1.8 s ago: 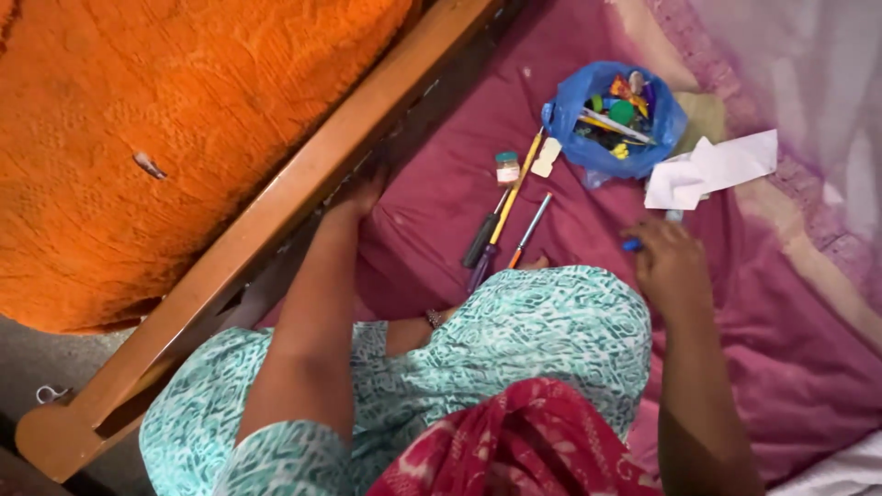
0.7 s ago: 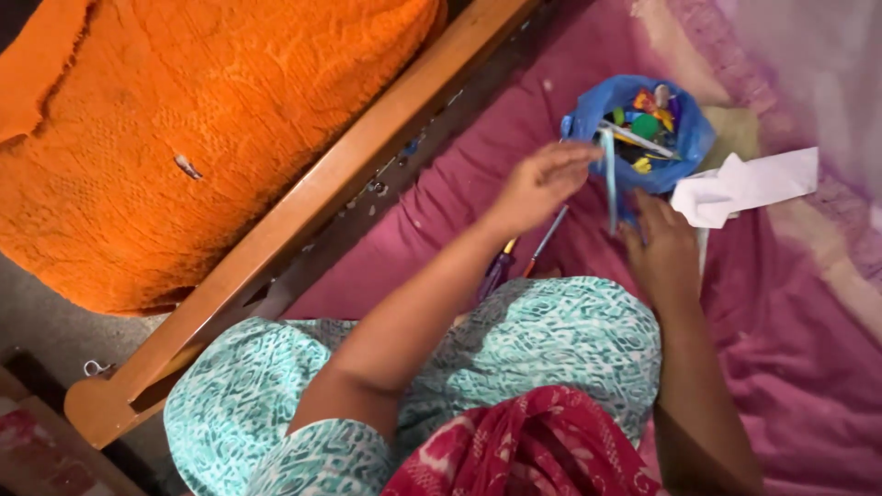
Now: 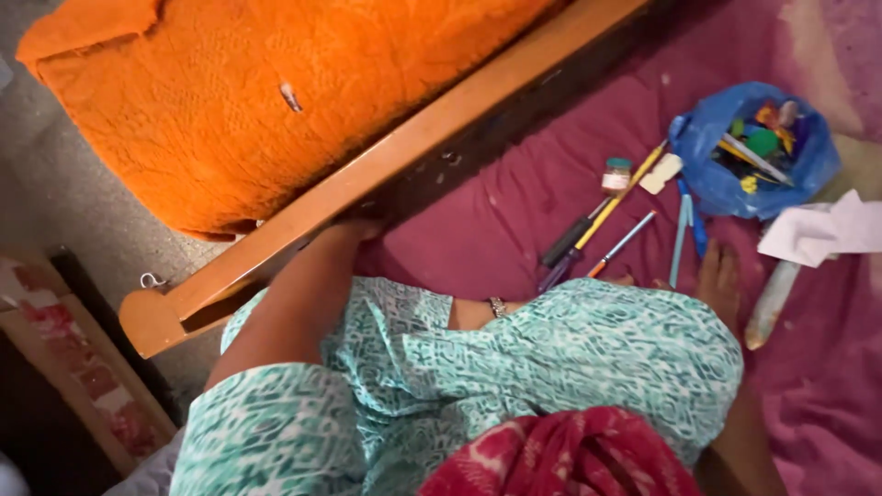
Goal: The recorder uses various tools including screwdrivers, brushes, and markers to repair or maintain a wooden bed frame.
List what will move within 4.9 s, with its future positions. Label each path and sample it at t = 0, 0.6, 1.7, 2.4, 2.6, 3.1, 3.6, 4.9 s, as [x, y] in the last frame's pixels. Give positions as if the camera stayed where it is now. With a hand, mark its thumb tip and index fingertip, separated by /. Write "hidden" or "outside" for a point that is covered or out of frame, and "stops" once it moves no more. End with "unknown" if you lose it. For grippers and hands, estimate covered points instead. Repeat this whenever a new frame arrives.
left hand: [384, 193]/[365, 195] [361, 236]/[344, 238] [369, 239]/[352, 232] [396, 195]/[378, 189] [393, 200]/[376, 193] [375, 219]/[368, 213] [287, 148]/[282, 143] [334, 157]/[329, 167]
right hand: [649, 285]/[712, 239] [666, 295]/[738, 256] [635, 280]/[704, 243] [628, 277]/[691, 240] [628, 275]/[692, 241] [656, 274]/[665, 241] [358, 230]/[375, 216] [745, 137]/[729, 119]

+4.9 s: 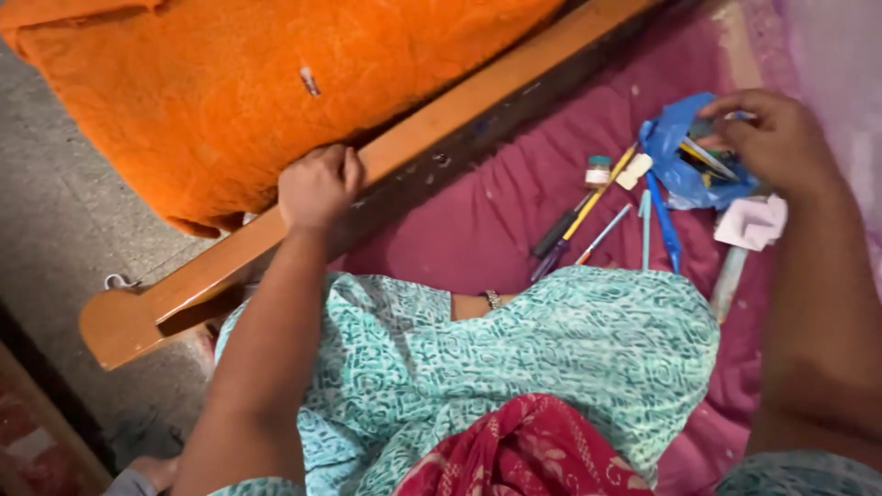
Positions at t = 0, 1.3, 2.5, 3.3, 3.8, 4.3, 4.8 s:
pale purple pen: hidden hidden hidden [596, 131] [727, 149] stops
left hand: [353, 150]/[345, 160] [370, 157]/[364, 175] [380, 159]/[373, 176] [376, 141]/[365, 158] [373, 147]/[363, 164] [389, 160]/[384, 181] [383, 155]/[379, 178]
right hand: [716, 135]/[701, 120] [340, 234]/[333, 219] [375, 237]/[379, 216] [606, 196]/[619, 157] [440, 221]/[428, 215] [291, 248]/[282, 261] [323, 199]/[314, 220]

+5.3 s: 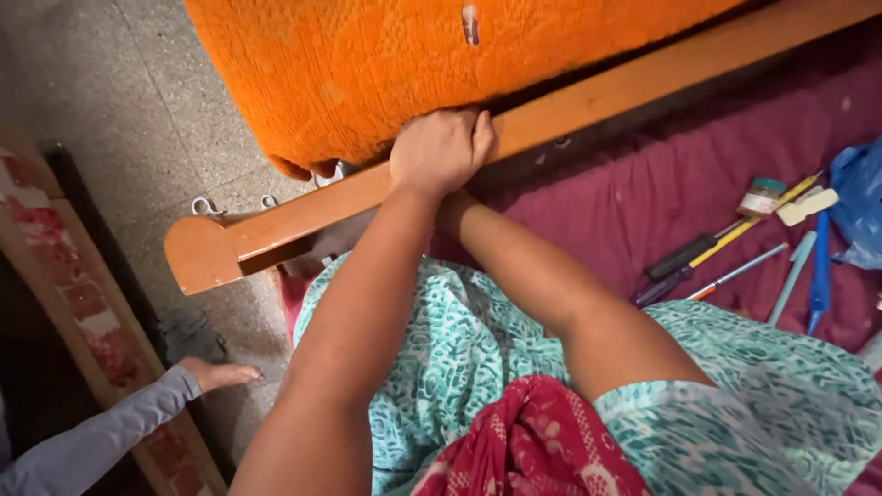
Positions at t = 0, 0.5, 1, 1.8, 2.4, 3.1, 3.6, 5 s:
white pen: hidden hidden hidden hidden hidden [701, 97] [881, 201] hidden
left hand: [487, 116]/[471, 135] [486, 113]/[469, 135] [488, 115]/[470, 137] [479, 116]/[465, 133] [483, 111]/[468, 136] [476, 89]/[455, 101] [458, 88]/[436, 103] [472, 107]/[458, 128]
right hand: [458, 135]/[446, 155] [450, 137]/[437, 149] [473, 129]/[454, 154] [428, 182]/[430, 146] [404, 189]/[400, 159] [794, 93]/[800, 91] [855, 160]/[858, 145] [525, 157]/[526, 120]

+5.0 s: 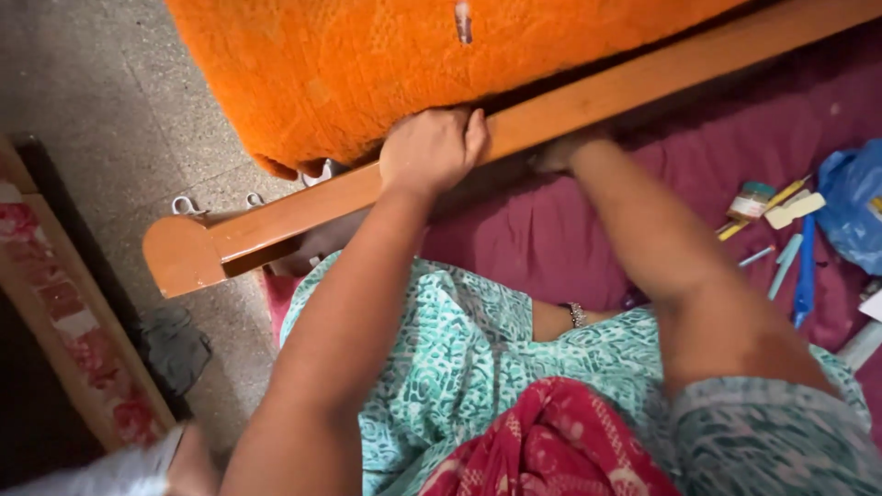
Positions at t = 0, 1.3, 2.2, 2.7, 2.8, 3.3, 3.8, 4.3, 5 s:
purple crumpled ball: hidden hidden [857, 121] outside stops
wide paintbrush: hidden hidden [878, 348] [853, 314] [851, 318] outside outside [405, 219] [437, 228]
left hand: [480, 115]/[464, 137] [483, 114]/[465, 132] [476, 82]/[447, 102] [453, 73]/[428, 80] [452, 72]/[428, 80] [450, 81]/[434, 85] [460, 146]/[426, 105] [451, 154]/[424, 107] [462, 166]/[436, 126]
right hand: [526, 162]/[526, 124] [497, 184]/[487, 170] outside [824, 318]/[867, 316] [816, 319]/[853, 317] outside [745, 258]/[744, 218] [395, 233]/[390, 214] [453, 256]/[454, 225]

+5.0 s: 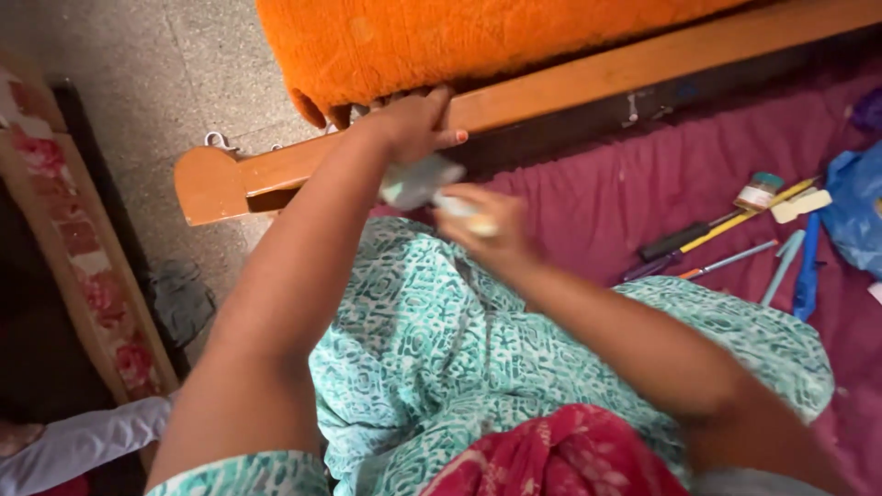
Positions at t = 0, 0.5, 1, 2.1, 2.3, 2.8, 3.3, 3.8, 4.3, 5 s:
wide paintbrush: [434, 193] [604, 144] [559, 151] [804, 125] [823, 129] [732, 147] [725, 111] [657, 135] outside [847, 357]
black-handled screwdriver: [678, 240] [678, 240] [678, 240] [678, 240] [678, 240] [678, 240] [678, 240] [678, 240] [688, 223] [626, 205]
left hand: [465, 140]/[446, 100] [466, 138]/[447, 96] [468, 129]/[450, 80] [554, 116]/[542, 105] [555, 112]/[544, 101] [524, 145]/[508, 139] [533, 213]/[530, 167] [516, 176]/[515, 153] [645, 244]/[642, 226] [592, 217]/[586, 199]
right hand: [446, 222]/[450, 192] [578, 167]/[596, 141] [555, 171]/[569, 144] [822, 158]/[850, 145] [838, 159]/[866, 144] [727, 184]/[749, 159] [699, 142]/[722, 115] [646, 154]/[664, 131] outside [733, 288]/[729, 258]

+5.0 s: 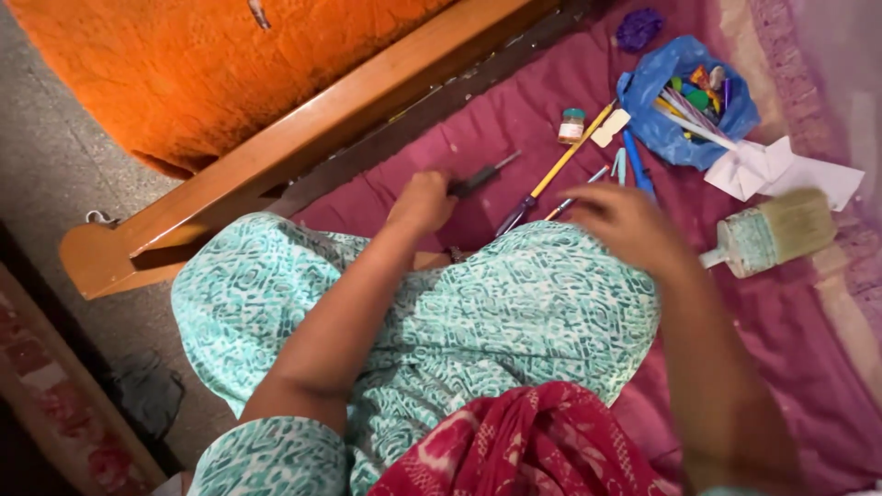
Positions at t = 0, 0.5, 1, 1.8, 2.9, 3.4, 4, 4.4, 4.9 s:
black-handled screwdriver: [477, 179] [483, 212] [473, 232] stops
yellow screwdriver with purple handle: [555, 169] [570, 151] [489, 174] [345, 214] [352, 178] [408, 164] [364, 205] [413, 174] [422, 154]
left hand: [459, 199]/[452, 186] [398, 208]/[388, 181] [266, 152]/[257, 128] [326, 211]/[323, 170] [355, 185]/[358, 174] [403, 147]/[405, 139] [353, 198]/[357, 202] [398, 161]/[399, 163] [414, 148]/[415, 151]
right hand: [583, 221]/[572, 197] [522, 204]/[517, 192] unknown

